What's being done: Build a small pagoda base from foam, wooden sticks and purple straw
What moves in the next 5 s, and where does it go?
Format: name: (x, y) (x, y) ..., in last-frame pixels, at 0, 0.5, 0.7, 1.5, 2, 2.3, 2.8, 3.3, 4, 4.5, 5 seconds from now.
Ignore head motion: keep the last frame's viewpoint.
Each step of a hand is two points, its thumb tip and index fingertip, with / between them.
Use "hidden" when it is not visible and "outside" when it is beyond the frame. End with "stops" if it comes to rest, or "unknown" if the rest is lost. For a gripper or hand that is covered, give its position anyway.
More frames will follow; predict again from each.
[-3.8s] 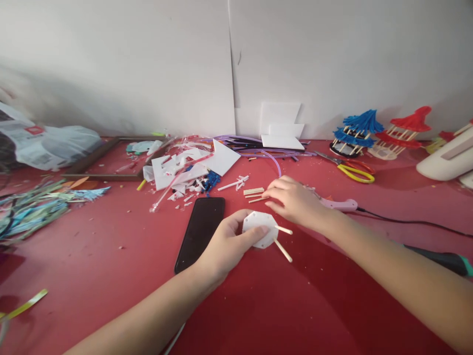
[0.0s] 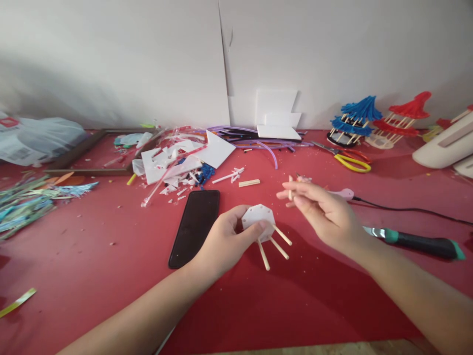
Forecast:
white foam octagon base: (258, 222) (262, 225) (263, 227) (264, 228) (263, 229) (264, 232) (264, 232) (269, 244) (275, 265) (268, 247) (264, 244)
short wooden stick: (283, 236) (285, 242) (286, 245) (288, 243) (288, 241) (290, 246) (290, 247) (288, 274) (282, 290) (280, 277) (276, 257)
short wooden stick: (290, 195) (292, 210) (289, 214) (283, 220) (282, 221) (283, 223) (282, 224) (295, 255) (297, 288) (290, 262) (280, 238)
short wooden stick: hidden hidden hidden hidden hidden hidden hidden hidden (250, 184) (275, 186) (286, 215)
left hand: (269, 221)/(264, 222) (271, 226)/(269, 224) (272, 228)/(271, 227) (276, 229)/(272, 229) (276, 229)/(272, 228) (276, 233)/(272, 232) (274, 233)/(273, 230) (272, 247)/(271, 238) (270, 224)/(270, 218) (266, 241)/(265, 229) (277, 272)/(274, 238)
right hand: (295, 200)/(284, 188) (296, 215)/(292, 204) (295, 218)/(292, 211) (293, 229)/(286, 224) (296, 232)/(285, 229) (293, 232)/(284, 230) (290, 233)/(283, 229) (265, 186)/(257, 182) (252, 183)/(257, 188) (279, 192)/(270, 187) (303, 243)/(290, 235)

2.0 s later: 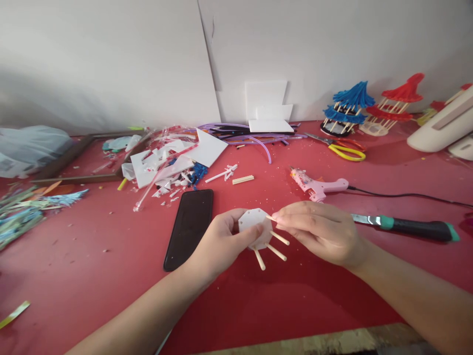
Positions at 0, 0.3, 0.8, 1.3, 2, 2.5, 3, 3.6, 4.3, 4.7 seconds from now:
white foam octagon base: (255, 227) (256, 230) (256, 230) (263, 242) (270, 262) (263, 244) (256, 243) (257, 244) (259, 241) (260, 233)
pink hot glue gun: (316, 185) (316, 185) (316, 185) (316, 185) (316, 185) (316, 185) (316, 185) (316, 185) (315, 186) (324, 179)
short wooden stick: (280, 238) (283, 243) (283, 244) (283, 270) (277, 287) (276, 274) (269, 255) (269, 254) (270, 254) (261, 248)
short wooden stick: (272, 218) (273, 221) (273, 221) (289, 251) (292, 284) (286, 257) (273, 235) (275, 236) stops
short wooden stick: hidden hidden hidden hidden (244, 182) (268, 182) (279, 211) stops
left hand: (269, 226)/(266, 225) (270, 230)/(266, 229) (268, 230)/(267, 227) (267, 244)/(266, 235) (263, 222)/(263, 216) (261, 239)/(259, 226) (268, 270)/(267, 235) (249, 264)/(260, 266) (264, 264)/(255, 227) (269, 266)/(240, 191)
right hand: (289, 228)/(277, 226) (285, 228)/(275, 227) (283, 229)/(275, 226) (257, 183)/(249, 180) (245, 180)/(251, 185) (272, 188)/(263, 184) (296, 239)/(282, 232) (277, 254)/(276, 260) (335, 196)/(317, 178) (330, 187)/(321, 182)

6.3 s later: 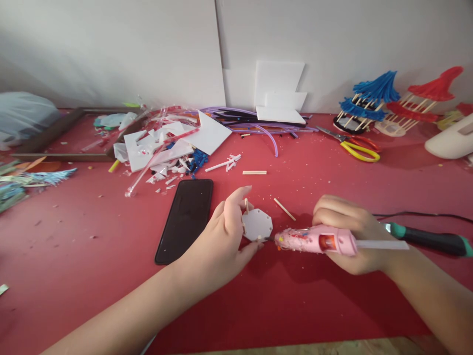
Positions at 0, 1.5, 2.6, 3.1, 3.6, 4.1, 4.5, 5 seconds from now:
white foam octagon base: (257, 225) (258, 213) (255, 211) (262, 216) (262, 217) (262, 217) (261, 217) (265, 222)
pink hot glue gun: (318, 241) (327, 232) (338, 228) (340, 223) stops
short wooden stick: (259, 238) (270, 239) (266, 236) (270, 245) (272, 245) (272, 245) (271, 245) (273, 250)
left hand: (255, 239)/(250, 191) (253, 228)/(259, 197) (257, 227)/(246, 187) (260, 234)/(256, 196) (259, 236)/(262, 199) (259, 236)/(261, 199) (259, 237)/(258, 198) (259, 240)/(266, 205)
right hand: (323, 234)/(323, 244) (333, 229)/(332, 232) (332, 224)/(332, 225) (336, 220)/(339, 225) (336, 218)/(347, 229) (335, 219)/(345, 227) (336, 222)/(339, 225) (335, 222)/(335, 222)

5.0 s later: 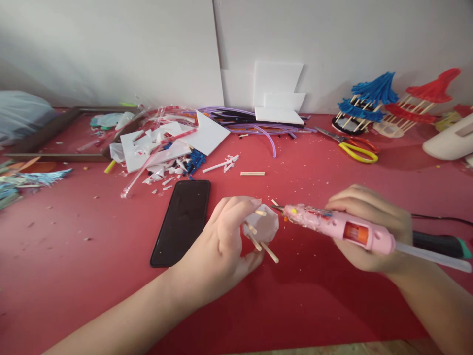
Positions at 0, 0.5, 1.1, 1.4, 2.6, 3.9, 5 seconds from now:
pink hot glue gun: (339, 227) (334, 230) (333, 228) (330, 229) (320, 190) (326, 191) (326, 191)
short wooden stick: (270, 252) (272, 256) (272, 256) (273, 255) (271, 253) (266, 242) (264, 238)
short wooden stick: (276, 204) (276, 204) (276, 204) (276, 204) (276, 204) (279, 225) (272, 234)
right hand: (333, 224)/(333, 224) (331, 226)/(336, 229) (331, 225)/(339, 234) (328, 227)/(327, 227) (336, 199)/(324, 183) (282, 224)/(275, 224) (282, 244)/(270, 243)

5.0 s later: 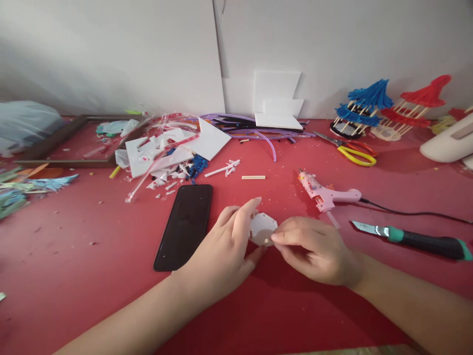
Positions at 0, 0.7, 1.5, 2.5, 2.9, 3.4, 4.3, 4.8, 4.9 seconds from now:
short wooden stick: (266, 241) (266, 241) (257, 240) (255, 240) (255, 241) (255, 240) hidden hidden hidden
short wooden stick: (273, 237) (276, 239) (268, 245) (266, 245) (265, 245) (265, 245) hidden hidden hidden
short wooden stick: hidden hidden (261, 177) (277, 235) (275, 240) (274, 242) (276, 244) (273, 243) (271, 245)
short wooden stick: hidden hidden (253, 189) (253, 189) (253, 189) (253, 189) (253, 189) (266, 174) (283, 192)
left hand: (260, 245)/(261, 203) (261, 245)/(262, 202) (262, 247)/(252, 194) (258, 246)/(256, 198) (260, 246)/(255, 197) (261, 247)/(256, 199) stops
right hand: (284, 247)/(272, 245) (286, 236)/(270, 228) (265, 178)/(260, 179) (285, 240)/(282, 237) (285, 249)/(278, 247) (286, 251)/(278, 252) (259, 188)/(256, 180) (265, 180)/(261, 181) (280, 188)/(279, 182)

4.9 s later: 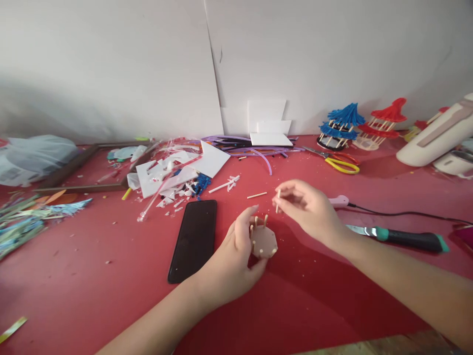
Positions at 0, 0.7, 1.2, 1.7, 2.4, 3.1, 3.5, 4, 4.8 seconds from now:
short wooden stick: (278, 201) (281, 234) (276, 233) (274, 232) (280, 235) (278, 237) stops
short wooden stick: (257, 195) (257, 195) (257, 195) (257, 195) (257, 195) (262, 198) (280, 220) (274, 229) (271, 230)
right hand: (277, 198)/(276, 193) (285, 241)/(282, 234) (283, 243)/(281, 243) (282, 244)/(279, 244) (293, 228)/(285, 226) (271, 201)/(266, 203) (283, 225)/(279, 210) (280, 231)/(271, 226) (281, 235)/(270, 232)

